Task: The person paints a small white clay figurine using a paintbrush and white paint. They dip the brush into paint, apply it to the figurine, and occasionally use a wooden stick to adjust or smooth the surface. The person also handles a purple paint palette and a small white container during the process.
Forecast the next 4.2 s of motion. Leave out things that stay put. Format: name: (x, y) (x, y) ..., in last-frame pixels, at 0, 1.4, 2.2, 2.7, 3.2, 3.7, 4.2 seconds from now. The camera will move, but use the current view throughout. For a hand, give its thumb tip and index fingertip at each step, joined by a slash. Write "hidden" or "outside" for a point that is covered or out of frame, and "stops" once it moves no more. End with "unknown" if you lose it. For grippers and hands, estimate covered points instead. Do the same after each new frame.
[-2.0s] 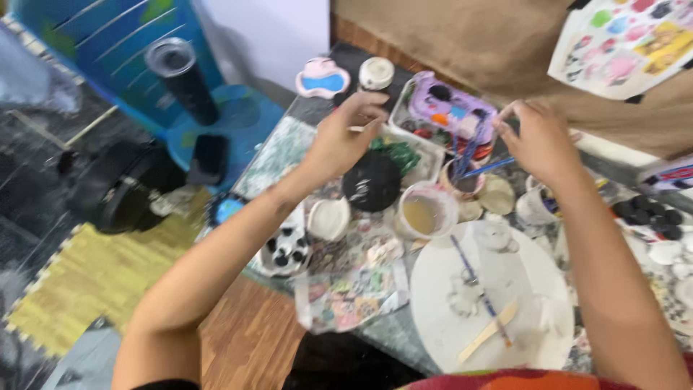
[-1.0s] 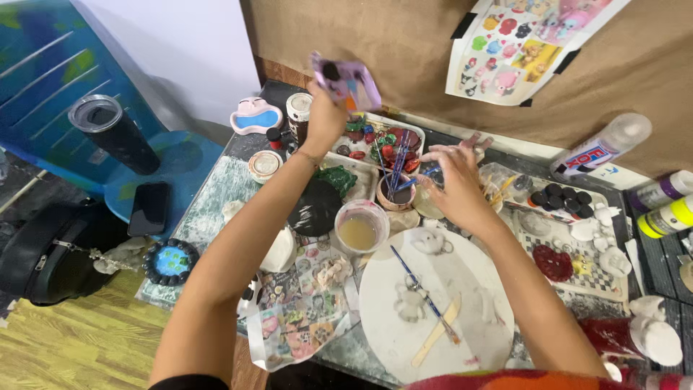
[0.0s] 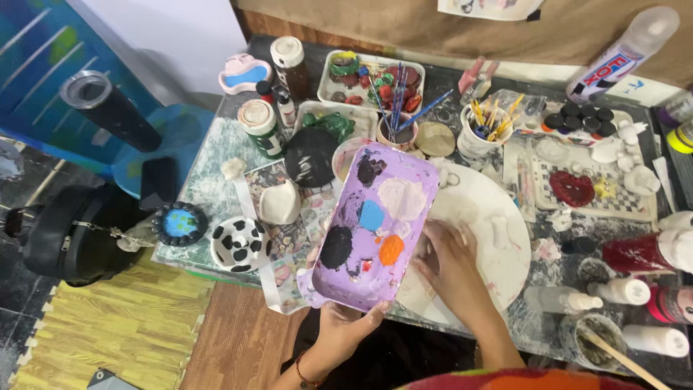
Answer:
purple paint palette: (375, 225) (450, 285) (375, 258) (413, 236) stops
blue paintbrush: (412, 209) (412, 209) (453, 225) (504, 233) (505, 225) (503, 215) (503, 215)
left hand: (382, 307)/(380, 287) (364, 307)/(390, 279) (334, 293)/(341, 268) (388, 273)/(374, 237) (370, 273)/(362, 253) (345, 272)/(329, 276) (339, 274)/(344, 266)
right hand: (413, 264)/(424, 224) (533, 263)/(517, 242) (465, 258)/(482, 256) (496, 270)/(513, 275) (494, 261)/(506, 260) (416, 267)/(422, 263) (370, 280)/(361, 266)

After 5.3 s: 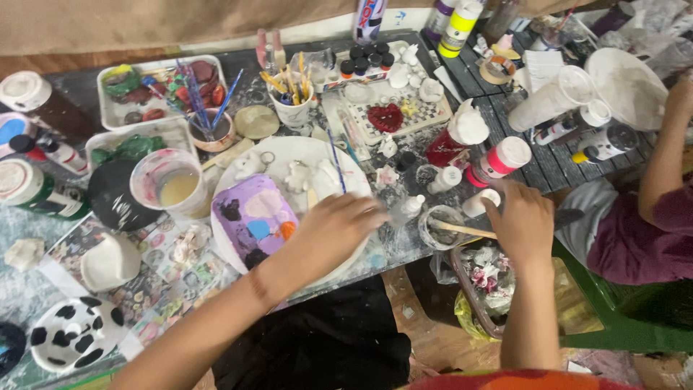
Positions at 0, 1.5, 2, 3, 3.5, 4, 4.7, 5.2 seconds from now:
small white paint bottle: (480, 203) (263, 327) (267, 292) (203, 274) (188, 264) (195, 266) stops
white bottle cap: (491, 198) (270, 318) (321, 254) (327, 230) stops
long wooden stick: (227, 155) (227, 155) (227, 155) (227, 155) hidden hidden (204, 133) (200, 123)
left hand: (366, 228)/(383, 215) (278, 351)/(281, 331) (277, 317)/(275, 290) (223, 269)/(202, 262) (206, 260)/(182, 249) (212, 270)/(187, 245) (187, 280)/(134, 240) (177, 272)/(133, 237)
right hand: (483, 206)/(494, 190) (286, 352)/(253, 327) (325, 280)/(314, 254) (231, 160)/(231, 154) (227, 158)/(212, 150) (224, 156)/(230, 149) (224, 158)/(232, 149) (201, 125)/(202, 111)

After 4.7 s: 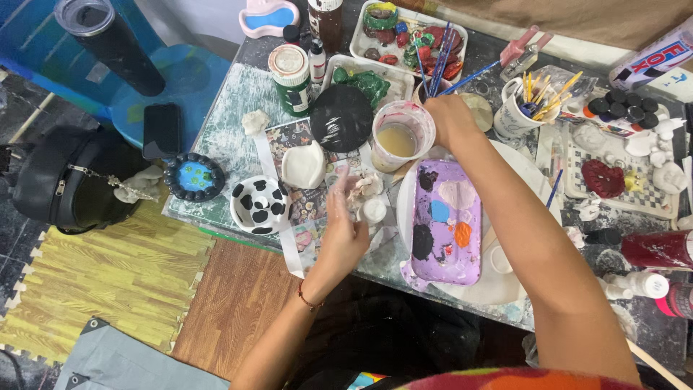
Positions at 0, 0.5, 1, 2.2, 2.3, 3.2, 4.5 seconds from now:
long wooden stick: (417, 100) (448, 97) (512, 150) (636, 349) (687, 379) (630, 346) (640, 333)
left hand: (359, 223)/(347, 169) (361, 214)/(353, 167) (389, 218)/(386, 185) (537, 344)/(550, 323) (563, 354)/(582, 334) (584, 335)/(604, 315) (574, 333)/(589, 306)
right hand: (420, 131)/(431, 126) (453, 100)/(460, 88) (556, 139)/(542, 135) (659, 353)/(644, 321) (689, 383)/(682, 353) (634, 352)/(647, 353) (650, 357)/(656, 342)

